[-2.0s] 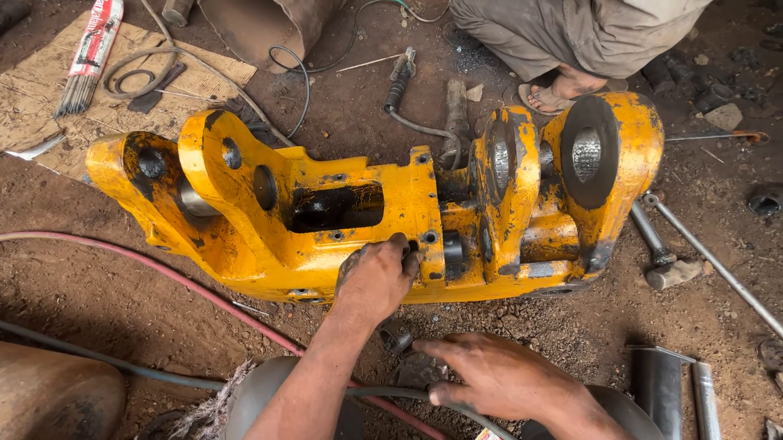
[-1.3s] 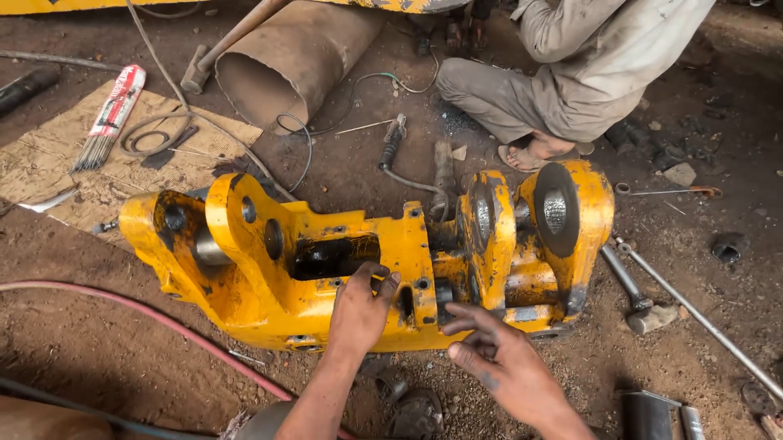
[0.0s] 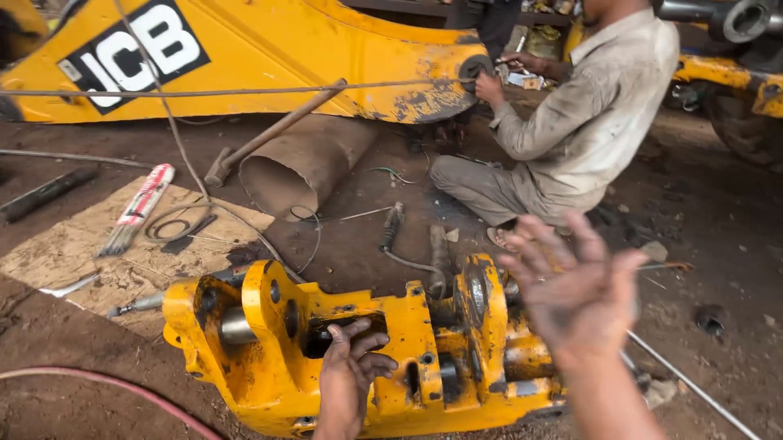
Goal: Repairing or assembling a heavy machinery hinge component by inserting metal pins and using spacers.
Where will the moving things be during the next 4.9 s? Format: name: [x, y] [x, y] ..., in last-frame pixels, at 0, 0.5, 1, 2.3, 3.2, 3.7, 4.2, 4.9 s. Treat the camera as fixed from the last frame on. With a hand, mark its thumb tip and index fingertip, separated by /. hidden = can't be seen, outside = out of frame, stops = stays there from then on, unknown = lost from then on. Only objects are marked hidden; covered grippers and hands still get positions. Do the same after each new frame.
round flat metal spacer disc: hidden hidden hidden hidden [701, 392] [682, 400] [684, 413] [617, 384]
left hand: [334, 328]/[372, 325] [338, 323]/[368, 326] [346, 320]/[369, 327] [349, 309]/[367, 316] [438, 377]/[434, 337] [368, 306]/[375, 288] [375, 283]/[385, 268] [540, 334]/[544, 290]

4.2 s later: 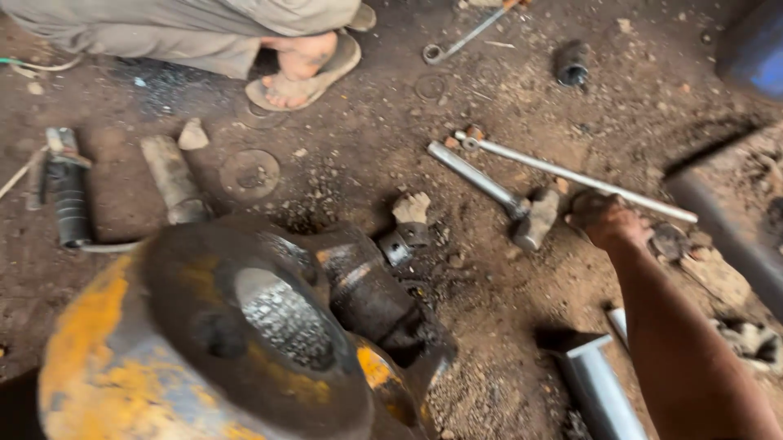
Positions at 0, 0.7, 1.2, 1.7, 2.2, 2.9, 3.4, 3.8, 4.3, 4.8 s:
round flat metal spacer disc: [591, 209] [521, 306] outside outside outside outside outside outside outside outside
left hand: [95, 354]/[85, 327] outside outside outside outside outside outside outside outside outside
right hand: [567, 217]/[622, 202] [542, 295]/[529, 282] outside outside outside outside outside outside outside outside

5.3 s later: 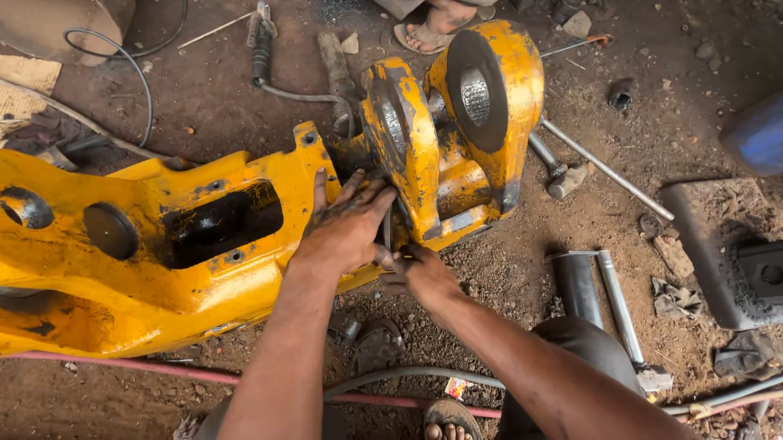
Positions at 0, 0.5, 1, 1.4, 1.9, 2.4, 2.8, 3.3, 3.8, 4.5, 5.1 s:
left hand: [388, 268]/[393, 188] [410, 242]/[384, 186] [404, 200]/[397, 194] [406, 202]/[392, 183] [399, 196]/[390, 186] [385, 186]/[375, 183] [380, 182]/[373, 169] [373, 183]/[368, 171] [367, 182]/[367, 174] stops
right hand: [397, 260]/[397, 246] [420, 243]/[397, 252] [407, 252]/[387, 261] [405, 257]/[387, 262] [408, 252]/[390, 251] [397, 245]/[386, 249] [398, 247]/[386, 245] [397, 249]/[385, 248] [391, 249]/[385, 247] [392, 250]/[390, 245] [390, 247]/[383, 248]

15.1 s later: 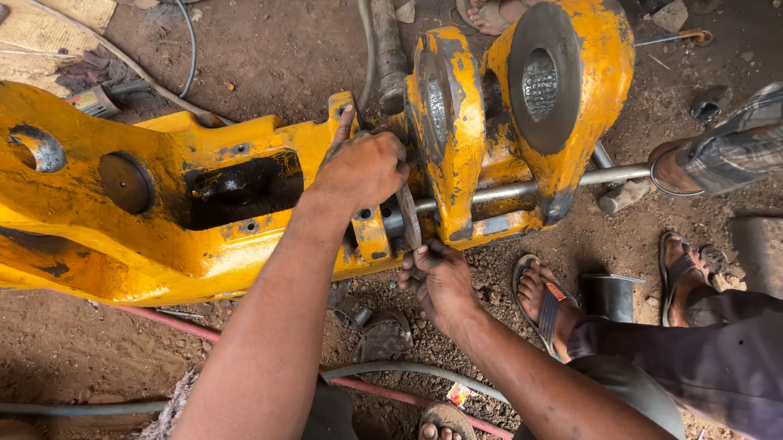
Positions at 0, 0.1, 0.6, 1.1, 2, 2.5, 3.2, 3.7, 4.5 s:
right hand: [415, 245]/[411, 246] [416, 246]/[411, 245] [415, 247]/[410, 246] [411, 251]/[407, 237] [419, 232]/[416, 215] [417, 229]/[414, 211] [415, 231]/[417, 207] stops

